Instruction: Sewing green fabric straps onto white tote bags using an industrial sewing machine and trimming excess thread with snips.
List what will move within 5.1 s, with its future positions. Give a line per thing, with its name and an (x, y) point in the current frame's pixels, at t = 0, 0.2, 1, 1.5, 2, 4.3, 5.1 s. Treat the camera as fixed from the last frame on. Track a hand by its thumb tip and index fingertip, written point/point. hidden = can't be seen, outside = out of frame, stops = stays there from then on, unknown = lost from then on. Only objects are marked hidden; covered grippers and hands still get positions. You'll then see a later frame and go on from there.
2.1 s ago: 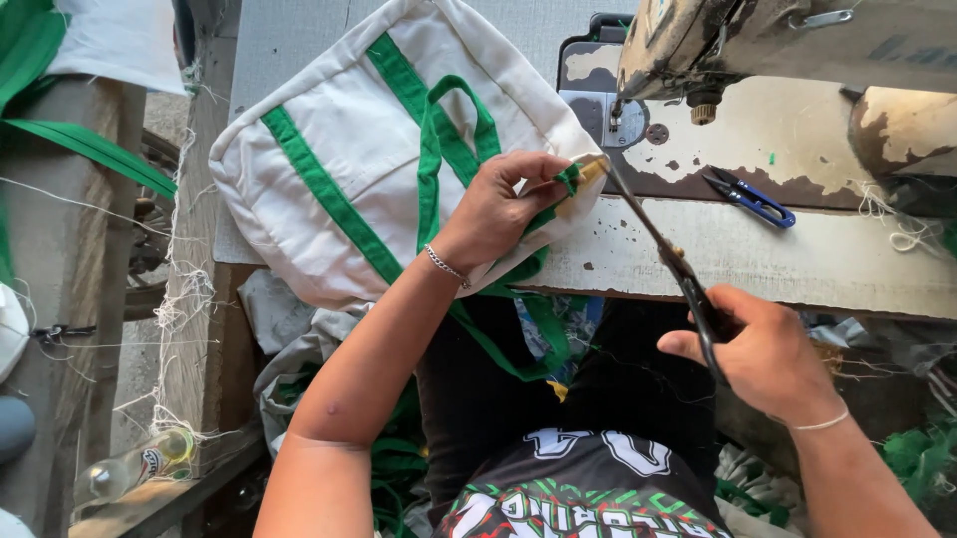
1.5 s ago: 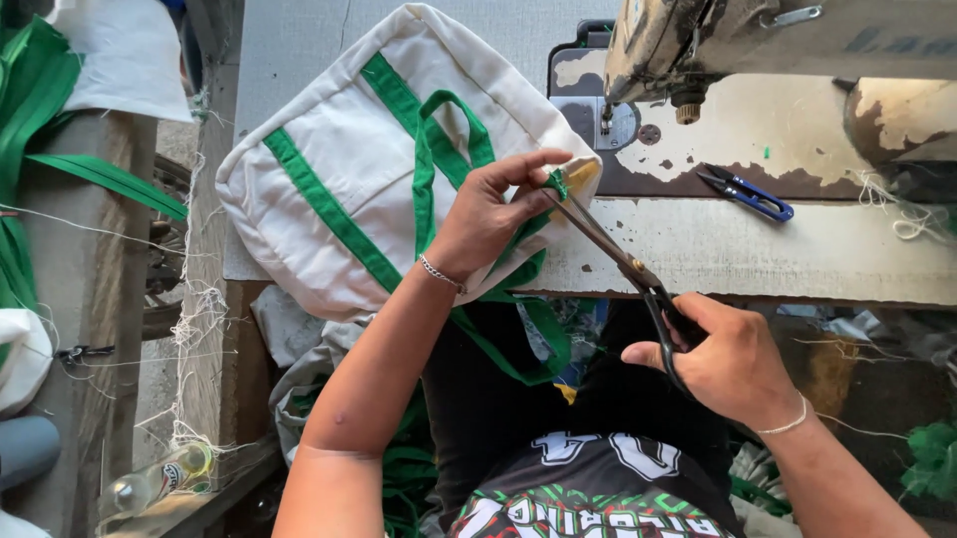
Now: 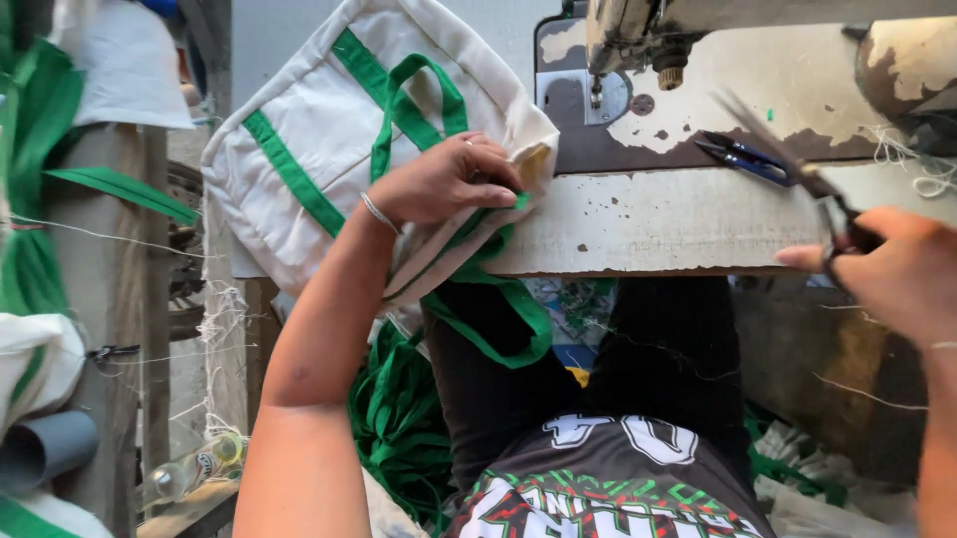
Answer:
white tote bag with green straps: (371, 146) (310, 116) (268, 176) (196, 302) (353, 159) hidden (380, 154)
large black-handled scissors: (815, 182) (843, 140) (838, 120) stops
small green fabric tab: hidden hidden hidden hidden hidden outside (579, 190)
left hand: (512, 194)/(516, 187) (442, 160)/(440, 156) (382, 147)/(341, 114) (240, 150)/(220, 167) (561, 183)/(557, 160) (578, 87)/(593, 82) (572, 214)/(557, 219)
right hand: (773, 259)/(856, 271) (803, 219)/(899, 220) (716, 215)/(758, 159) (289, 281)/(305, 276) (530, 283)/(519, 271) outside (577, 263)/(583, 224)

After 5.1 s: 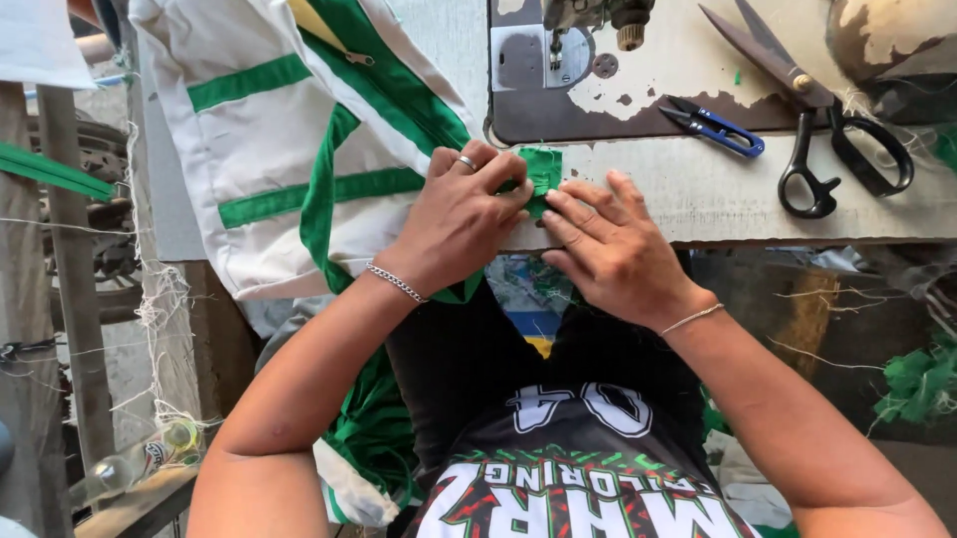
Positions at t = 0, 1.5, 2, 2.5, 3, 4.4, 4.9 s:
white tote bag with green straps: (314, 134) (318, 163) (308, 165) (308, 161) (313, 169) (310, 182) (314, 181)
small green fabric tab: (540, 176) (542, 186) (540, 191) (539, 195) (534, 205) (537, 203) (540, 199)
left hand: (532, 203)/(517, 207) (503, 210)/(508, 206) (523, 221)/(509, 208) (495, 224)/(519, 199) (517, 236)/(504, 221) (514, 192)/(509, 222) (523, 192)/(511, 219)
right hand: (537, 257)/(543, 215) (550, 173)/(551, 160) (556, 170)/(553, 173) (566, 186)/(549, 180) (539, 190)/(530, 183) (540, 223)/(546, 215) (551, 204)/(559, 208)

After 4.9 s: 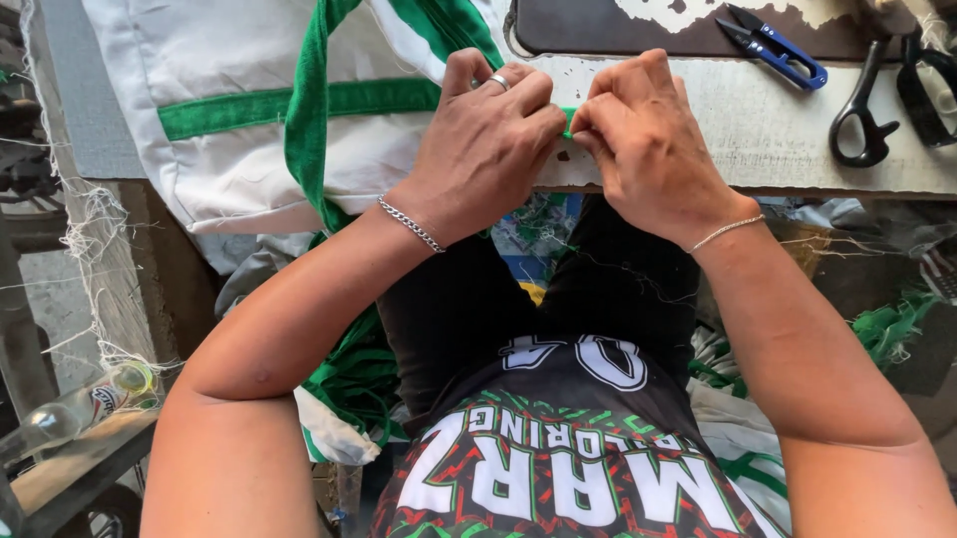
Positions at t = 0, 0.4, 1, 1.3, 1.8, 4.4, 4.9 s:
white tote bag with green straps: (284, 78) (279, 85) (282, 149) (274, 141) (272, 43) outside outside
small green fabric tab: (568, 121) (567, 119) (564, 111) (557, 120) (577, 44) outside outside
left hand: (550, 110)/(532, 143) (534, 115)/(530, 140) (524, 114)/(547, 87) (529, 112)/(549, 128) (570, 40)/(544, 65) outside outside
right hand: (577, 128)/(588, 134) (577, 117)/(599, 128) (579, 94)/(621, 111) (568, 171)/(560, 125) (596, 103)/(586, 69) unknown

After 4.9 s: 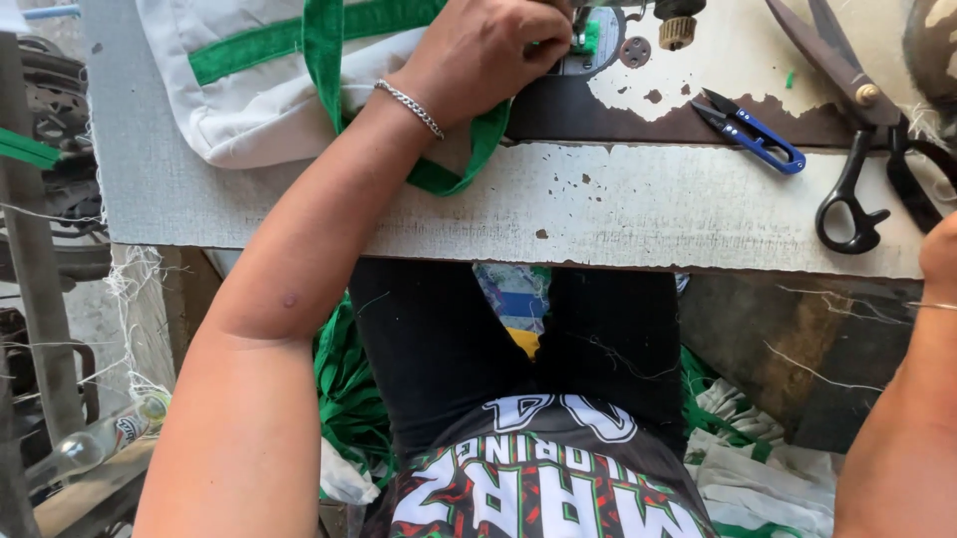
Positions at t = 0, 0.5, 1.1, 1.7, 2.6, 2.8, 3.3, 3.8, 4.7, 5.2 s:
white tote bag with green straps: (307, 52) (323, 52) (251, 176) (233, 175) (237, 175) (236, 173) (239, 172) (243, 175) (201, 113) (239, 116)
large black-handled scissors: (873, 102) (873, 102) (902, 93) (532, 273) (531, 263) (533, 262) (535, 259) (578, 268) (866, 111) (866, 111)
small green fabric tab: (588, 36) (569, 99) (475, 201) (458, 200) (451, 199) (451, 199) (450, 197) (451, 197) (459, 191) (474, 189)
left hand: (562, 30)/(542, 52) (558, 97)/(543, 115) (460, 216)/(452, 226) (446, 213)/(444, 221) (438, 215)/(438, 223) (435, 213)/(439, 221) (433, 212)/(435, 221) (438, 209)/(443, 211) (434, 190)/(455, 155) (446, 209)/(435, 171)

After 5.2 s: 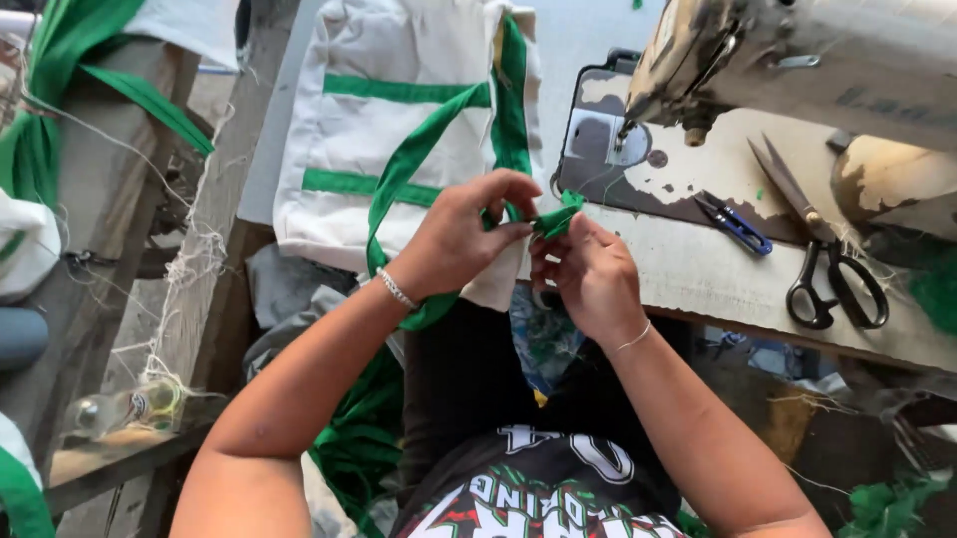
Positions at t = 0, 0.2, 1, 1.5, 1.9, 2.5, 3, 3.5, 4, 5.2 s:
white tote bag with green straps: (411, 142) (416, 143) (415, 151) (422, 151) (414, 157) (420, 162) (484, 167) hidden hidden (430, 151)
small green fabric tab: (555, 221) (565, 220) (560, 246) (558, 215) (519, 280) (509, 276) (530, 293) hidden hidden (568, 259)
left hand: (534, 230)/(538, 200) (536, 227)/(549, 196) (544, 226)/(553, 226) (542, 245)/(553, 204) (514, 251)/(512, 265) (498, 259)/(503, 265) (529, 297)/(507, 295) unknown
right hand: (573, 219)/(545, 237) (598, 215)/(552, 232) (573, 254)/(567, 241) (569, 212)/(561, 229) (534, 285)/(534, 267) (512, 287)/(516, 279) (540, 287)/(536, 279) unknown

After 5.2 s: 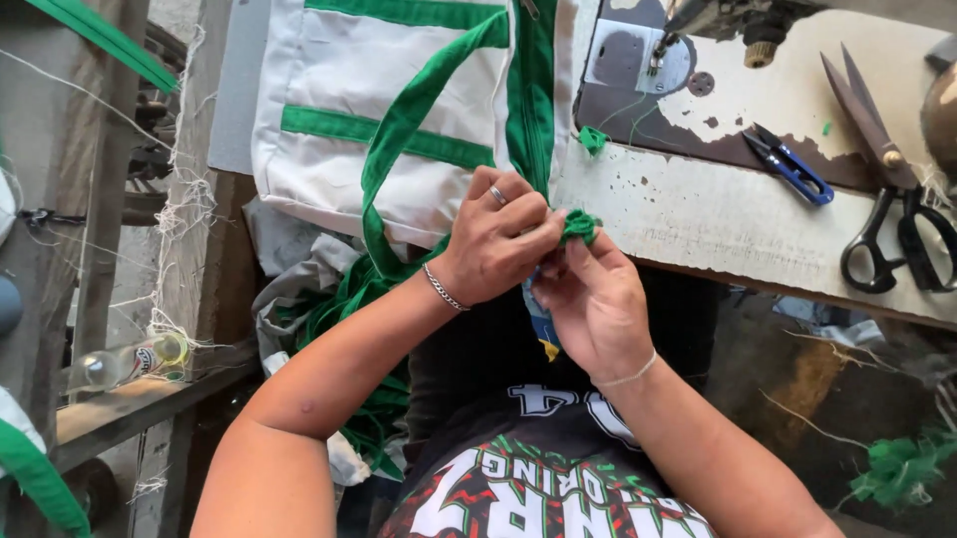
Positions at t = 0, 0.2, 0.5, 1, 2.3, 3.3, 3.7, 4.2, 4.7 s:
white tote bag with green straps: (411, 97) (402, 100) (392, 120) (399, 130) (386, 152) (379, 164) (383, 151) (415, 105) (422, 109)
small green fabric tab: (577, 227) (567, 237) (553, 250) (539, 237) (482, 260) (488, 278) (503, 273) (584, 222) (588, 235)
left hand: (565, 221)/(555, 222) (558, 209)/(556, 215) (545, 209)/(540, 229) (533, 194)/(529, 218) (478, 273)/(474, 270) (492, 272)/(484, 257) (504, 281)/(491, 257) (573, 229)/(572, 216) (578, 233)/(581, 234)
right hand: (573, 240)/(567, 241) (576, 246)/(572, 259) (555, 263)/(567, 269) (551, 237)/(553, 231) (486, 221)/(511, 210) (504, 234)/(520, 225) (518, 265)/(525, 246) (597, 230)/(578, 226) (603, 241)/(582, 230)

